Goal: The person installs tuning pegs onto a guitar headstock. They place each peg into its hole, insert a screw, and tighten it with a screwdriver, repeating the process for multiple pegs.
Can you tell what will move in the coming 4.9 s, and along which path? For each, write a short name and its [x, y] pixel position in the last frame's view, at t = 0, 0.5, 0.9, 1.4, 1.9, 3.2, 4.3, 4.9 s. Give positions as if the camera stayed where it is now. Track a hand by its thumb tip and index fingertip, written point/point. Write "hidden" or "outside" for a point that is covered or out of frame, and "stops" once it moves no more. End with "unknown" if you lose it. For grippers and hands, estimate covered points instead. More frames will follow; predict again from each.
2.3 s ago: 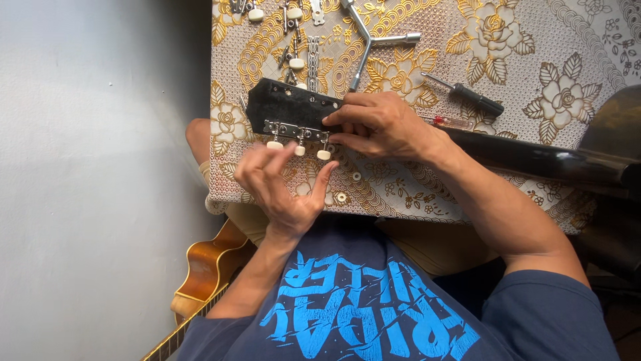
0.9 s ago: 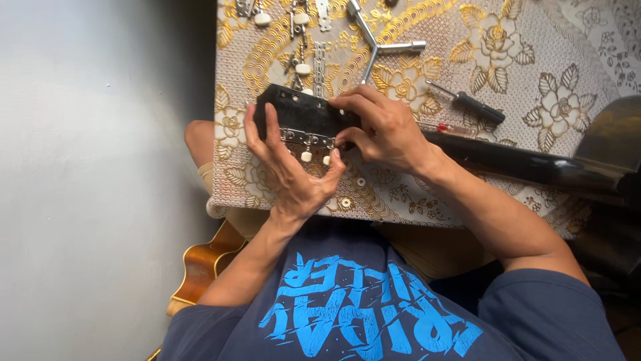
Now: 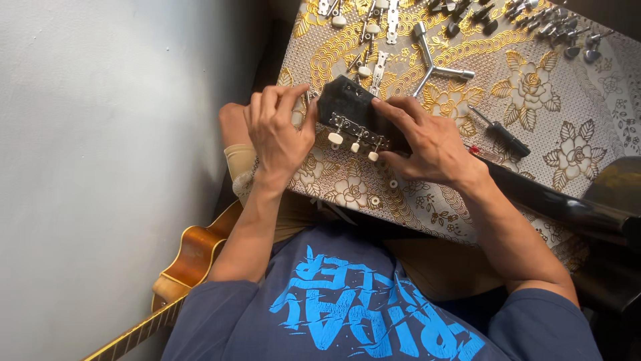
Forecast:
black acoustic guitar: [521, 192] [548, 196] [566, 192] [566, 192] [566, 192] [575, 194] [595, 194] [587, 196]
left hand: [317, 100]/[309, 90] [320, 93]/[316, 98] [310, 108]/[302, 106] [393, 182]/[396, 177] [315, 107]/[314, 100] [320, 131]/[328, 132] [377, 149]/[385, 145] [375, 148]/[377, 141]
right hand: [382, 157]/[374, 103] [393, 158]/[389, 105] [416, 129]/[420, 98] [414, 187]/[397, 185] [450, 108]/[453, 116] [417, 159]/[418, 120] [425, 157]/[429, 119] [427, 159]/[431, 122]

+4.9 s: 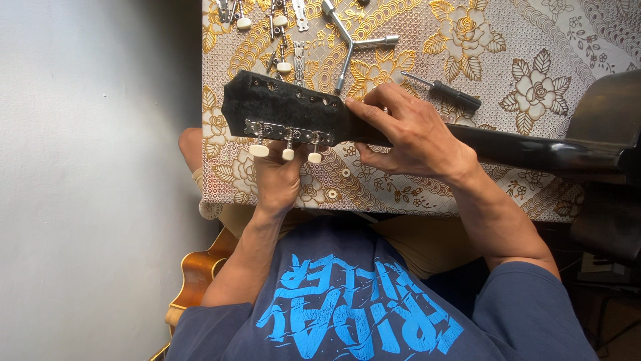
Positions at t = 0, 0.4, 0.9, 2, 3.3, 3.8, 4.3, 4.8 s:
black acoustic guitar: [501, 147] [495, 146] [498, 146] [503, 143] [502, 137] [482, 137] [460, 135] [449, 135]
small silver screw: hidden hidden hidden hidden hidden [339, 127] [316, 132] [314, 131]
left hand: [311, 142]/[311, 134] [311, 139]/[312, 130] [310, 145]/[308, 130] [303, 141]/[298, 167] [303, 142]/[302, 165] [299, 148]/[307, 166] stops
right hand: [362, 141]/[349, 103] [358, 141]/[345, 103] [360, 142]/[345, 103] [376, 92]/[376, 84] [383, 88]/[388, 83] [338, 132]/[340, 132] [318, 132]/[316, 141] [320, 135]/[315, 141]

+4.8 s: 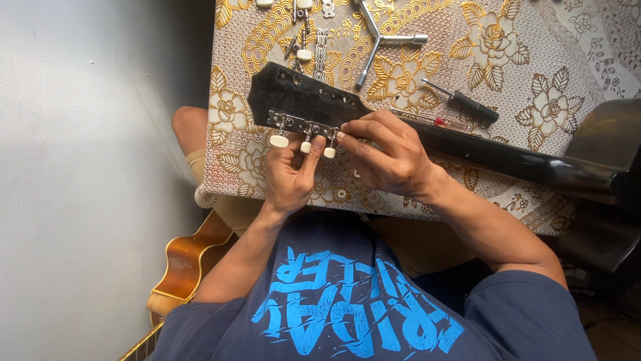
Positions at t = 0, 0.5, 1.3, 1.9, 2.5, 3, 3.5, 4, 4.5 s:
black acoustic guitar: [499, 157] [501, 157] [519, 160] [515, 161] [504, 159] [504, 159] [501, 157] [495, 159] [528, 162]
black-handled screwdriver: [463, 102] [463, 102] [463, 102] [463, 102] [463, 102] [463, 102] [463, 98] [455, 94] [406, 130]
small silver screw: [340, 131] [346, 129] [364, 123] [377, 118] [340, 133] stops
left hand: [319, 145]/[322, 166] [318, 144]/[318, 172] [322, 141]/[310, 169] [318, 145]/[313, 169] [317, 147]/[320, 167] [317, 148]/[319, 169] [323, 142]/[301, 174] stops
right hand: [348, 137]/[341, 143] [353, 134]/[347, 135] [395, 101]/[407, 94] [381, 125]/[380, 121] [343, 133]/[345, 136] [343, 132]/[345, 135] [443, 108]/[463, 81] [443, 107]/[452, 79] [410, 129]/[422, 124]

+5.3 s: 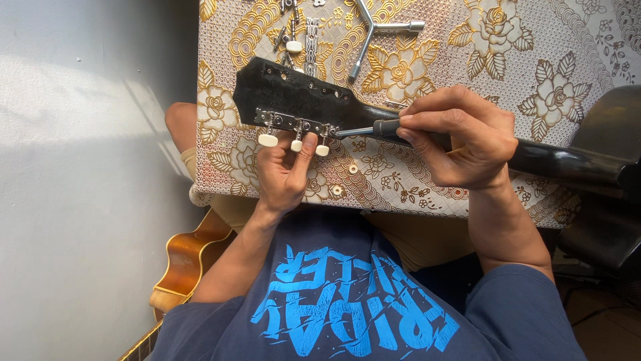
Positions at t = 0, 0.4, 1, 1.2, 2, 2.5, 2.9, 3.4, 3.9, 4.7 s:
black acoustic guitar: [526, 157] [528, 161] [523, 159] [524, 160] [542, 168] [543, 167] [544, 166] [542, 166] stops
black-handled screwdriver: [390, 128] [384, 134] [383, 136] [382, 135] [345, 152] [355, 152] [338, 150] [336, 145] [330, 145] [329, 144]
right hand: [399, 125]/[407, 122] [399, 126]/[403, 125] [398, 136]/[395, 138] [400, 136]/[394, 136] [399, 151]/[351, 132] [355, 152]/[363, 129] [362, 149]/[344, 135] [372, 150]/[342, 144] [374, 147]/[337, 136] [373, 139]/[335, 134]

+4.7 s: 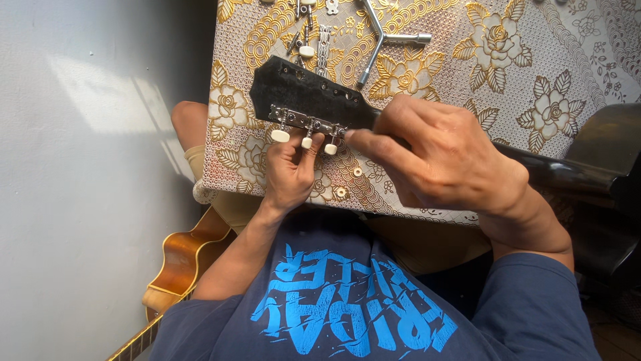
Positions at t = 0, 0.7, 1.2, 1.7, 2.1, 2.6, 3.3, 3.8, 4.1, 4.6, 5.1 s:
black acoustic guitar: [539, 171] [532, 169] [534, 167] [533, 166] [536, 167] [530, 166] [552, 173] [546, 167] [541, 166] [547, 168] [534, 167]
black-handled screwdriver: [356, 135] [355, 132] [360, 130] [356, 130] [362, 129] [360, 133] [370, 133] [363, 124] [364, 132] [371, 131] [363, 137]
left hand: [321, 137]/[313, 164] [324, 135]/[327, 154] [326, 132]/[330, 149] stops
right hand: [387, 138]/[351, 132] [358, 143]/[356, 133] [384, 138]/[356, 131] [385, 141]/[354, 129] [372, 132]/[365, 119] [355, 141]/[371, 139] [377, 142]/[393, 132] [380, 143]/[364, 124] [368, 151]/[371, 141] [384, 139]/[390, 141] [377, 155]/[368, 144]

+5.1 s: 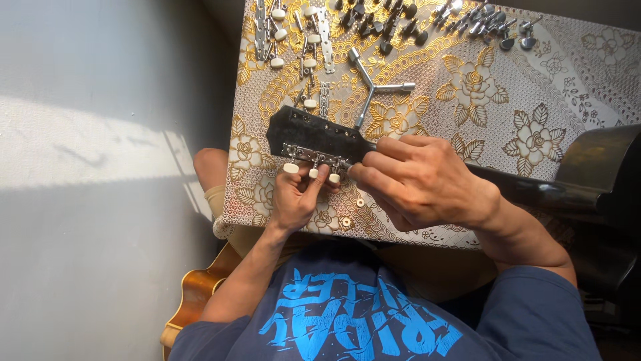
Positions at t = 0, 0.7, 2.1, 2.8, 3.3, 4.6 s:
black-handled screwdriver: [355, 170] [361, 168] hidden hidden hidden [401, 176]
right hand: [367, 184]/[360, 176] [372, 176]/[377, 182] [348, 177]/[388, 188] [354, 158]/[385, 187] [341, 173]/[376, 198] [359, 189]/[397, 203]

